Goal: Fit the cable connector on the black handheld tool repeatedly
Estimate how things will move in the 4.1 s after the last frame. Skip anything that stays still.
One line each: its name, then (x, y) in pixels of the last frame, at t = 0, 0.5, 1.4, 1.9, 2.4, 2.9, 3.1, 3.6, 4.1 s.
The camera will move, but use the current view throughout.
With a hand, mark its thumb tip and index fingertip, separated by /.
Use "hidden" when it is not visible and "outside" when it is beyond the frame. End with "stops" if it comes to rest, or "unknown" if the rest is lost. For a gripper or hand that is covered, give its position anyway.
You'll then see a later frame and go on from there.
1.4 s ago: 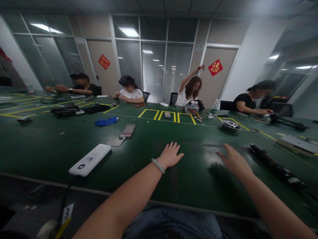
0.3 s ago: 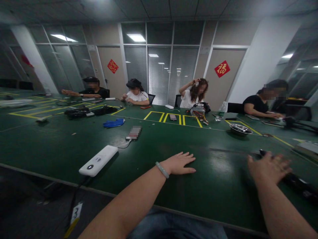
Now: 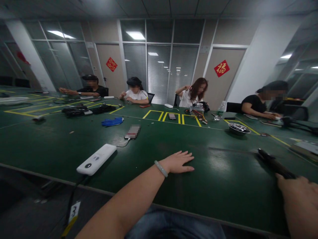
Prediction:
black cylindrical handheld tool with cable: (282, 171) (253, 161) (168, 154) (172, 153) stops
left hand: (194, 170)/(196, 157) (194, 166)/(195, 153) (188, 154)/(190, 148) (193, 163)/(194, 160) (196, 162)/(195, 159) stops
right hand: (273, 168)/(284, 157) (255, 166)/(267, 166) (199, 162)/(200, 157) (198, 165)/(198, 167) (202, 162)/(201, 161) stops

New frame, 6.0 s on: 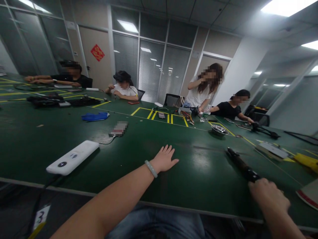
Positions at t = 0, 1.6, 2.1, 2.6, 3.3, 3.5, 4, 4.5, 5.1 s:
black cylindrical handheld tool with cable: hidden (242, 170) hidden hidden (160, 151) (164, 151) (165, 152) (162, 151) (163, 149)
left hand: (179, 159)/(175, 149) (177, 160)/(175, 150) (177, 160)/(175, 150) (178, 160)/(175, 149) (180, 154)/(183, 145) (181, 156)/(183, 146) (186, 164)/(189, 159) (183, 160)/(185, 157) (186, 158)/(185, 157)

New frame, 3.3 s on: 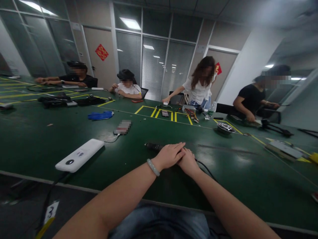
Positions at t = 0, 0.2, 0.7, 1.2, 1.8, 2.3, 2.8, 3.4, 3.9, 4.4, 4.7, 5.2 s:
black cylindrical handheld tool with cable: (164, 150) (168, 150) (168, 151) (166, 150) (167, 148) (167, 149) (167, 149) (167, 148) (225, 157) (253, 165) (255, 164) (255, 164)
left hand: (185, 153)/(187, 145) (186, 155)/(188, 145) (190, 163)/(194, 159) (187, 160)/(189, 156) (190, 158)/(190, 157) (190, 158)/(190, 157) (189, 158)/(189, 156) (188, 159)/(193, 148) (182, 156)/(183, 143) (183, 158)/(180, 148) (182, 157)/(181, 148) (177, 161)/(182, 154)
right hand: (177, 158)/(178, 147) (188, 160)/(189, 150) (200, 175)/(202, 178) (194, 160)/(193, 160) (195, 161)/(195, 162) (195, 161)/(194, 161) (194, 158)/(192, 159) (193, 156)/(192, 155) (254, 175)/(256, 178) (269, 181)/(276, 182) (198, 157)/(201, 144) unknown

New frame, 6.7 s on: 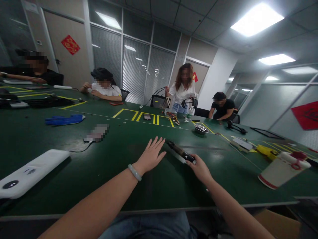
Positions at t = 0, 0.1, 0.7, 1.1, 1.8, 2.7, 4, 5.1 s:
black cylindrical handheld tool with cable: (181, 153) (168, 157) (141, 154) (143, 155) (146, 156) stops
left hand: (165, 153)/(166, 141) (167, 152)/(169, 140) (168, 156)/(172, 147) (171, 171)/(174, 165) (165, 166)/(168, 164) (168, 166)/(167, 162) (167, 166)/(168, 164) (167, 165)/(167, 165)
right hand: (188, 161)/(189, 155) (177, 163)/(178, 156) (157, 167)/(157, 155) (195, 199)/(189, 182) (190, 191)/(189, 187) (172, 158)/(172, 160) (173, 168)/(173, 168) (172, 167)/(172, 167)

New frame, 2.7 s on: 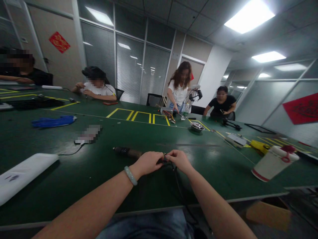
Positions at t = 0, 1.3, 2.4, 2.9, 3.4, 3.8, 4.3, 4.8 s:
black cylindrical handheld tool with cable: (138, 155) (139, 155) (140, 155) (139, 155) (139, 155) (140, 154) (210, 154) (220, 156)
left hand: (163, 164)/(162, 161) (162, 165)/(162, 163) (162, 164)/(162, 164) (162, 164)/(162, 163) (162, 165)/(162, 164) (162, 163)/(165, 156) (160, 162)/(161, 149) unknown
right hand: (167, 157)/(167, 158) (168, 167)/(168, 167) (167, 165)/(167, 166) (166, 166)/(166, 165) (167, 163)/(165, 162) (168, 159)/(168, 159) (228, 171)/(229, 174) (220, 163)/(224, 162)

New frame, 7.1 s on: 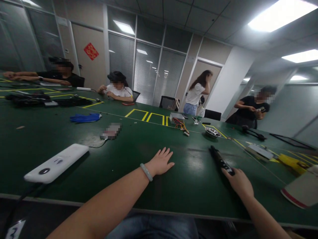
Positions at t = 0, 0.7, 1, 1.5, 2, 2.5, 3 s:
black cylindrical handheld tool with cable: (222, 163) (150, 156) (150, 156) (151, 158) (154, 156) stops
left hand: (175, 164)/(174, 152) (178, 160)/(180, 151) (179, 162)/(180, 155) (175, 168)/(177, 165) stops
right hand: (223, 168)/(228, 172) (167, 170)/(164, 157) (190, 177)/(190, 173) (191, 184)/(190, 186) (177, 160)/(177, 162) (181, 166)/(181, 167) (181, 167)/(179, 167)

